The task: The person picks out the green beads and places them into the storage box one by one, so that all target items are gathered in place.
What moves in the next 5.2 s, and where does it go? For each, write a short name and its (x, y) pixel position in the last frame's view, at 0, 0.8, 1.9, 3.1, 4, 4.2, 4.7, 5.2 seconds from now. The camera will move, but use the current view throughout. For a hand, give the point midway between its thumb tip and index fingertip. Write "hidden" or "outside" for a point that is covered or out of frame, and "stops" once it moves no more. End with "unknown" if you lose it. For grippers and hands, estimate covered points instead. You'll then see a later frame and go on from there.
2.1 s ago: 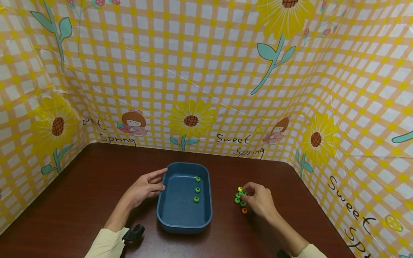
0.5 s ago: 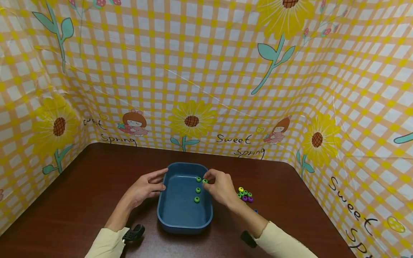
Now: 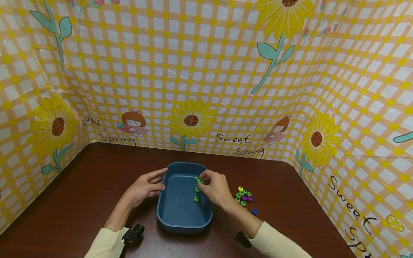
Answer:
green bead: (200, 182) (197, 187) hidden (193, 195) stops
right hand: (209, 180) (206, 186) (206, 186) (215, 180) (242, 183) (246, 187) (251, 198) (252, 202)

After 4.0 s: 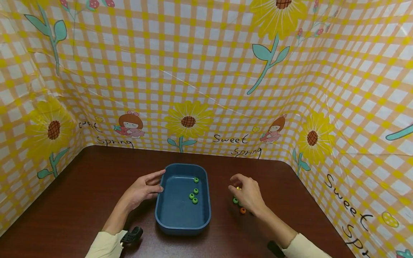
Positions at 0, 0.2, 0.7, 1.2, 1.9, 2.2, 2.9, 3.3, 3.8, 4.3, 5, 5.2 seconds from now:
green bead: (241, 203) (241, 203) (241, 203) (241, 203) (241, 203) (238, 197) (224, 182) (215, 179) (204, 179) (198, 182) (193, 186) (193, 186)
right hand: (240, 183) (244, 187) (249, 198) (250, 202) (250, 202) (247, 196) (233, 181) (225, 179) (214, 178) (206, 180) (203, 184) (203, 184)

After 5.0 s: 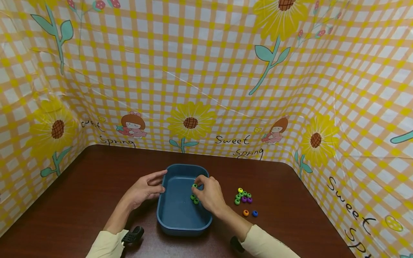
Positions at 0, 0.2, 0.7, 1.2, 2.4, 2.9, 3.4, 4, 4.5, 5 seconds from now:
green bead: (195, 186) (194, 186) (194, 187) (194, 188) (176, 179) stops
right hand: (204, 185) (204, 185) (203, 186) (204, 187) (204, 186) (206, 182) (222, 180) (239, 188) (244, 197) (245, 200)

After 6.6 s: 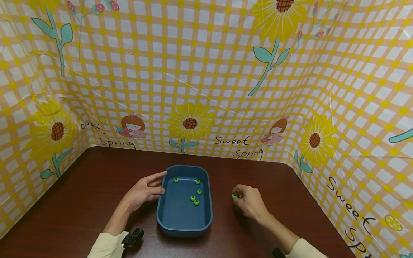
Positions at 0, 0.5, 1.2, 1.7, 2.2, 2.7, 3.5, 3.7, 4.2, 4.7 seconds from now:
green bead: (234, 196) (226, 189) (211, 183) (201, 183) (194, 187) (193, 189) (191, 191) (191, 191) (191, 192) (172, 196)
right hand: (243, 195) (235, 188) (221, 182) (211, 182) (204, 186) (203, 188) stops

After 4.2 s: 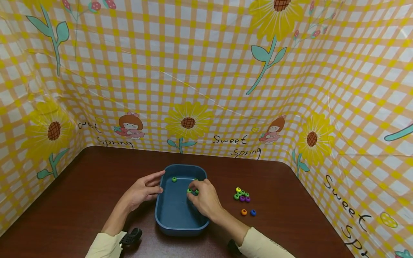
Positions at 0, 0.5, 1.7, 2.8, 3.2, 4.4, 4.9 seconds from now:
green bead: (189, 191) (170, 196) stops
right hand: (199, 190) (199, 189) (200, 187) (237, 186) (244, 190) stops

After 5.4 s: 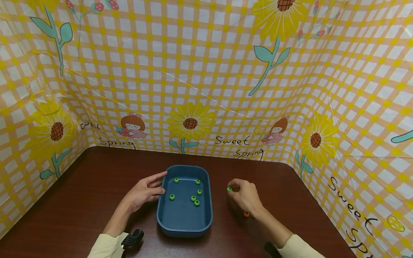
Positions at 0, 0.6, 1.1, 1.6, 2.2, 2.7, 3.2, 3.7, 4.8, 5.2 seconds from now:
green bead: (229, 189) (218, 183) (205, 182) (194, 186) (193, 189) (192, 190) (192, 190) (191, 190) (171, 184) (171, 184)
right hand: (238, 188) (227, 182) (215, 180) (204, 184) (202, 187) (202, 189) (202, 189) (201, 189) (201, 188) (206, 185)

